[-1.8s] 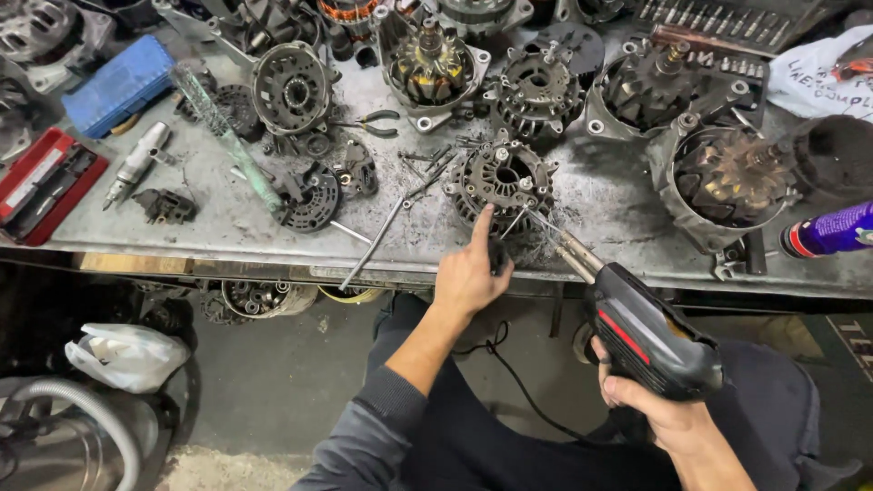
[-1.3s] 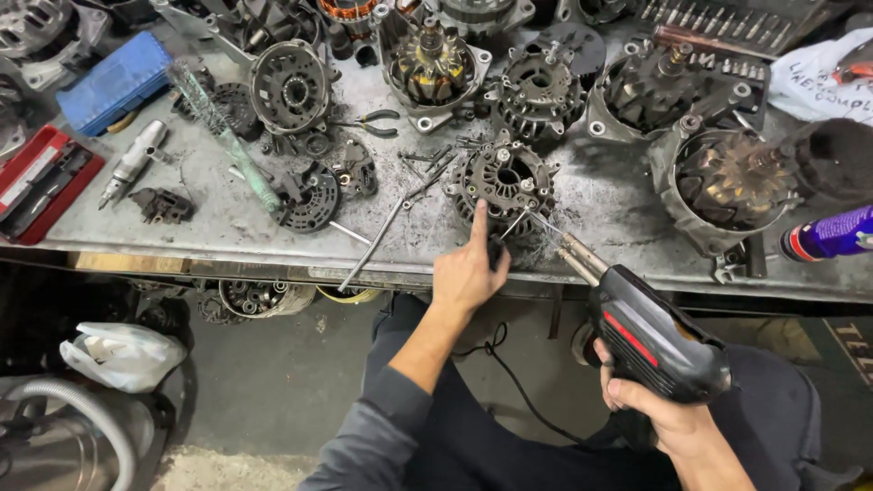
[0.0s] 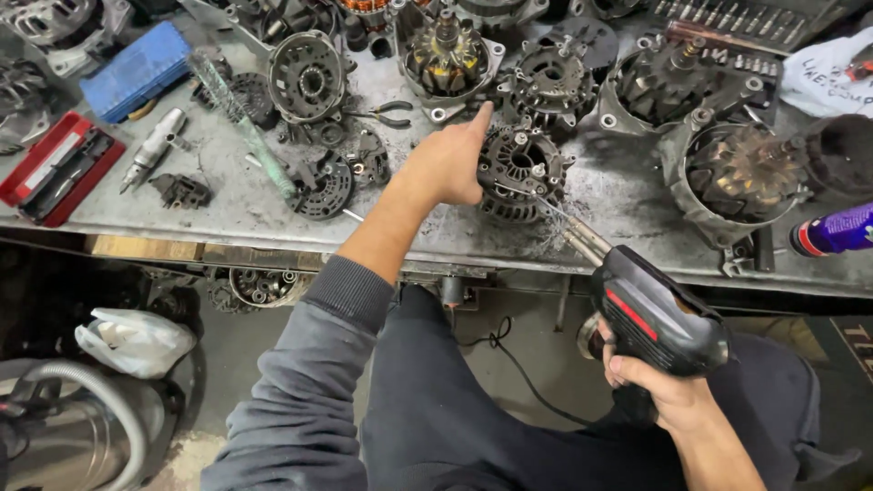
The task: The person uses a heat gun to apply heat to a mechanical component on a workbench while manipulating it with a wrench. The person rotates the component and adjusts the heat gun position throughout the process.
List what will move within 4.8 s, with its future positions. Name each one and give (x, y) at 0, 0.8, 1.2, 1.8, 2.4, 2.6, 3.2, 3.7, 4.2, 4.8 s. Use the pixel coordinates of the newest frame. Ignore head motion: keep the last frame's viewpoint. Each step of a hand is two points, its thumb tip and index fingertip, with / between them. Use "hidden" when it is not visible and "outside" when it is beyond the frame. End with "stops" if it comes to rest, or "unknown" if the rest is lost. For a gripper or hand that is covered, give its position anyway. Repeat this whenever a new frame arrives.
black-handled screwdriver: (494, 183) (487, 185) (487, 193) (488, 202) (493, 203) (482, 192) (491, 236) (504, 232) (504, 233) (507, 221)
left hand: (462, 182)/(480, 102) (461, 169)/(471, 143) (458, 182)/(468, 142) (456, 214)/(461, 159) (465, 225)/(466, 217) (473, 213)/(453, 199) (501, 249)/(480, 233) (511, 242)/(490, 236) (498, 250)/(489, 230) (501, 242)/(492, 225)

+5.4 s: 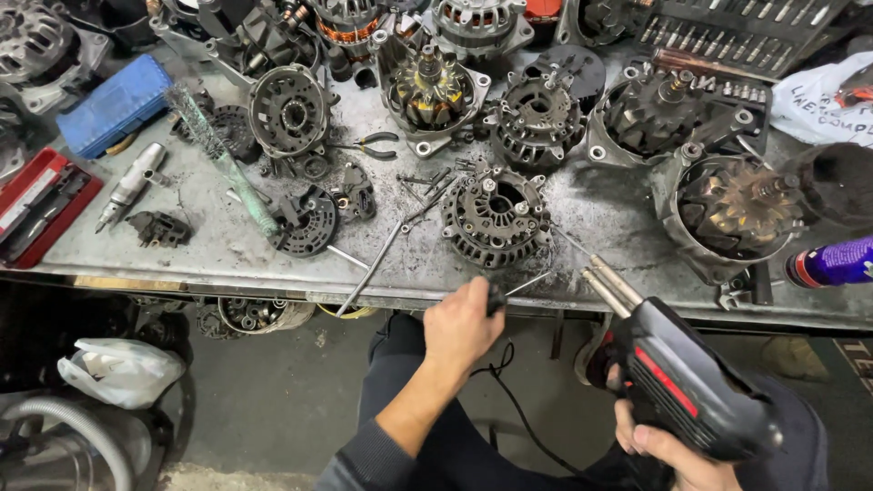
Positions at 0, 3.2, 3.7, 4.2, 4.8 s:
black soldering gun with red label: (685, 375) hidden (536, 312) (480, 328) (730, 393)
black-handled screwdriver: (501, 297) (622, 360) (365, 291) (421, 284) (508, 272)
left hand: (491, 296)/(480, 292) (644, 383)/(630, 350) (382, 308)/(370, 298) (343, 329)/(347, 325) (518, 285)/(510, 266)

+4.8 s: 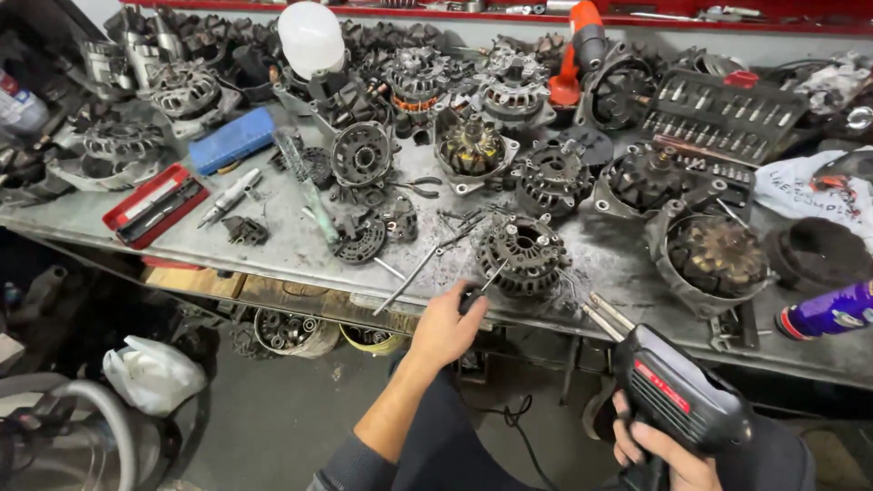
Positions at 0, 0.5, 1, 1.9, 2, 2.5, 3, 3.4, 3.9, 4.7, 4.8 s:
black soldering gun with red label: (675, 389) (687, 401) (699, 412) (636, 400) (638, 401) (633, 409) (642, 397) (657, 398) (649, 400) (637, 392) (646, 393)
black-handled screwdriver: (473, 295) (651, 354) (512, 314) (473, 319) (473, 320) (476, 320) (462, 321) (428, 373) (430, 371) (442, 308) (446, 313)
left hand: (482, 305)/(475, 290) (660, 375)/(654, 363) (517, 328)/(502, 304) (477, 331)/(469, 315) (477, 332)/(467, 315) (478, 333)/(469, 320) (468, 334)/(457, 308) (449, 388)/(419, 393) (444, 381)/(424, 384) (462, 310)/(452, 315) (467, 317)/(455, 321)

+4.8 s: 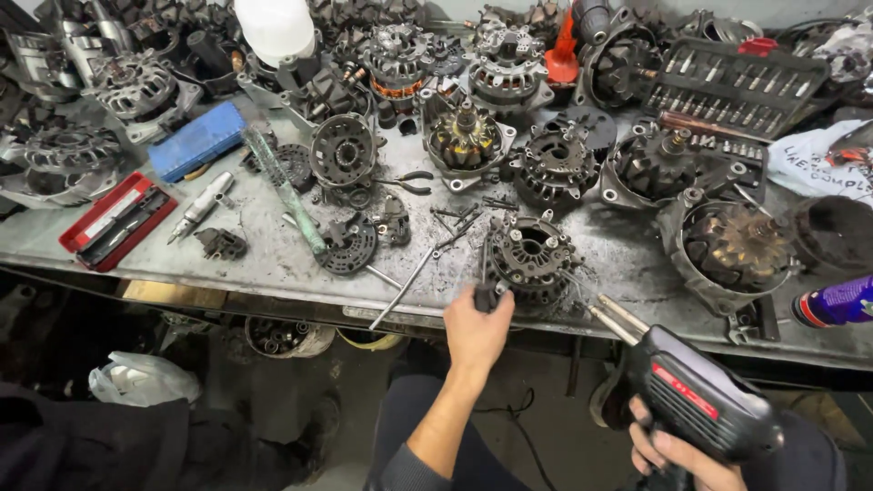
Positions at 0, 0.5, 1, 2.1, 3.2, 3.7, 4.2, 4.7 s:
black soldering gun with red label: (696, 391) (710, 393) (696, 390) (685, 398) (682, 391) (663, 385) (673, 372) (698, 414)
black-handled screwdriver: (484, 291) (479, 333) (485, 340) (532, 311) (537, 279) hidden hidden hidden
left hand: (507, 296)/(493, 299) (503, 334)/(488, 351) (508, 348)/(485, 367) (537, 321)/(524, 319) (520, 282)/(511, 288) (517, 289)/(510, 294) (536, 295)/(516, 297) (541, 319)/(524, 317)
right hand: (660, 451)/(656, 379) (672, 451)/(664, 386) (660, 452)/(652, 382) (649, 461)/(645, 388) (645, 451)/(641, 384) (632, 445)/(627, 399) (625, 425)/(615, 373) (655, 477)/(649, 440)

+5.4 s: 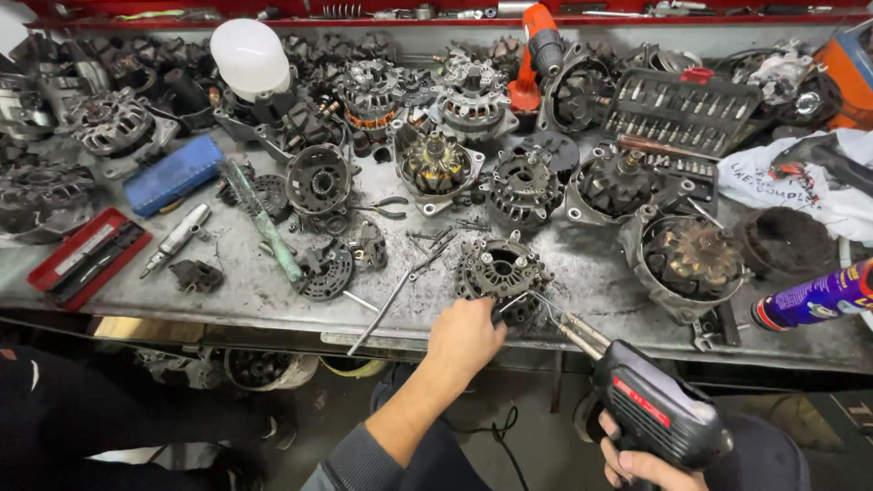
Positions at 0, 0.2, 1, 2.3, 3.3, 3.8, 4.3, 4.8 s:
black-handled screwdriver: (498, 312) (499, 309) hidden (500, 325) (497, 331) (491, 328) (504, 319) (503, 319)
left hand: (496, 326)/(485, 320) (490, 322)/(480, 317) (495, 301)/(492, 308) (513, 348)/(503, 350) (503, 349)/(480, 347) (498, 339)/(479, 318) (496, 338)/(488, 333) (499, 335)/(491, 332)

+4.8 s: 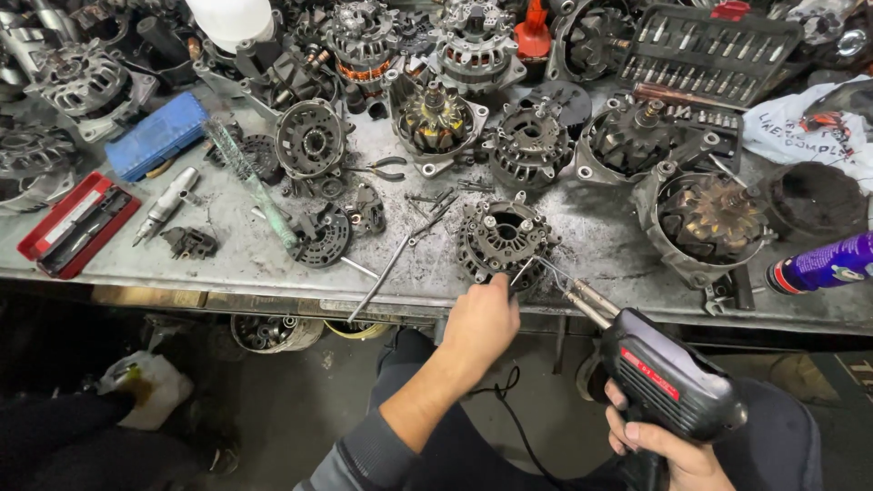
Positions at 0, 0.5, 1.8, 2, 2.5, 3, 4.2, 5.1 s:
black-handled screwdriver: (511, 284) (505, 291) (498, 265) (499, 261) (507, 278) (513, 290) (512, 291) (496, 296)
left hand: (507, 301)/(498, 297) (515, 307)/(502, 310) (477, 271)/(472, 201) (474, 261)/(478, 203) (487, 292)/(475, 222) (522, 297)/(478, 235) (511, 302)/(468, 241) (506, 298)/(478, 265)

